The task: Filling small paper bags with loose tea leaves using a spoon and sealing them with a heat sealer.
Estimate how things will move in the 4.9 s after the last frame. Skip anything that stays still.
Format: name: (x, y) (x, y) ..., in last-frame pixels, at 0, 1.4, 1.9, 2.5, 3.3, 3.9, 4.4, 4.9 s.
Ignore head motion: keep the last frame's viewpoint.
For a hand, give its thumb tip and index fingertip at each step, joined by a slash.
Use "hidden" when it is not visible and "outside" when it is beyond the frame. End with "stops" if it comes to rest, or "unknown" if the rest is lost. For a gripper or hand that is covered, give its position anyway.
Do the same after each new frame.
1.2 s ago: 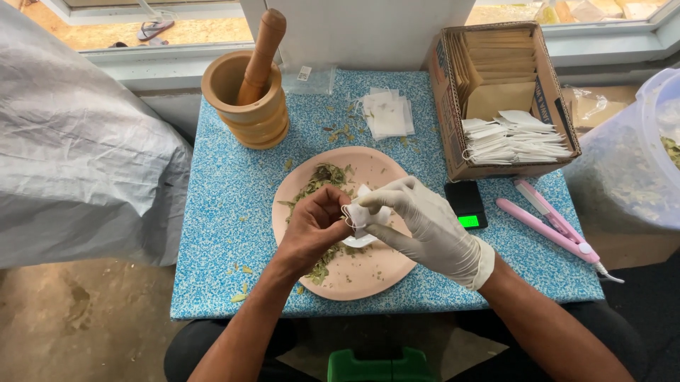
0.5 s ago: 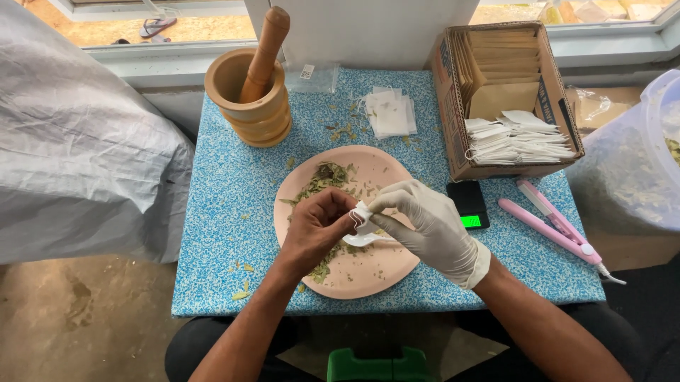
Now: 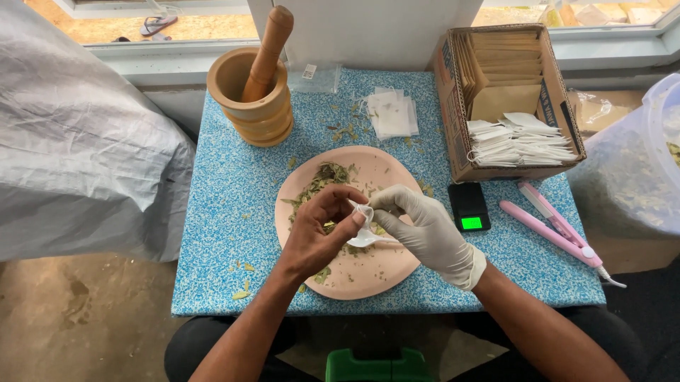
small white drawstring tea bag: (362, 216) (366, 220) (378, 210) (376, 207) (359, 206) (367, 198) (353, 194) (364, 207)
left hand: (363, 217)/(365, 199) (367, 212)/(368, 208) (364, 210)/(364, 193) (371, 215)/(365, 208) (362, 210)/(356, 204) (363, 209)/(356, 204) (367, 217)/(362, 201) (366, 221)/(356, 175)
right hand: (375, 208)/(365, 203) (377, 227)/(379, 199) (387, 197)/(379, 195) (378, 213)/(376, 207) (393, 200)/(362, 204) (378, 211)/(380, 203) (379, 208)/(374, 207) (392, 205)/(383, 207)

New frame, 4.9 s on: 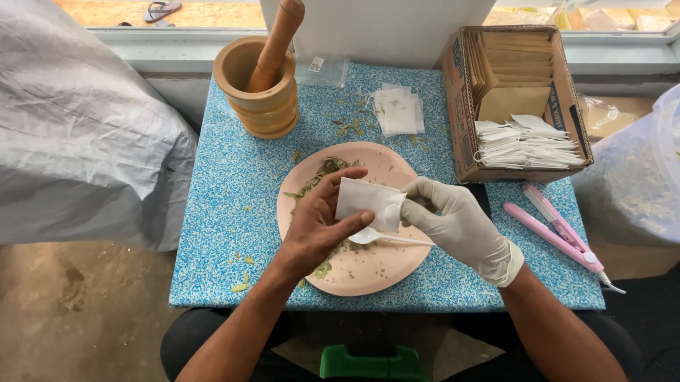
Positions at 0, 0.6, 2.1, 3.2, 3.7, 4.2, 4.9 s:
small white drawstring tea bag: (370, 204) (375, 208) (371, 216) (355, 209) (284, 188) (280, 192) (283, 194)
white plastic spoon: (380, 237) (380, 237) (380, 237) (380, 237) (379, 234) (367, 274) (349, 267)
left hand: (372, 218)/(363, 170) (366, 212)/(363, 203) (370, 211)/(380, 219) (370, 226)/(365, 187) (300, 198)/(293, 161) (295, 204)/(291, 165) (299, 206)/(294, 166)
right hand: (397, 203)/(388, 204) (391, 211)/(390, 209) (380, 220)/(385, 201) (368, 211)/(365, 199) (388, 237)/(390, 224) (381, 271)/(375, 268) (356, 267)/(350, 265)

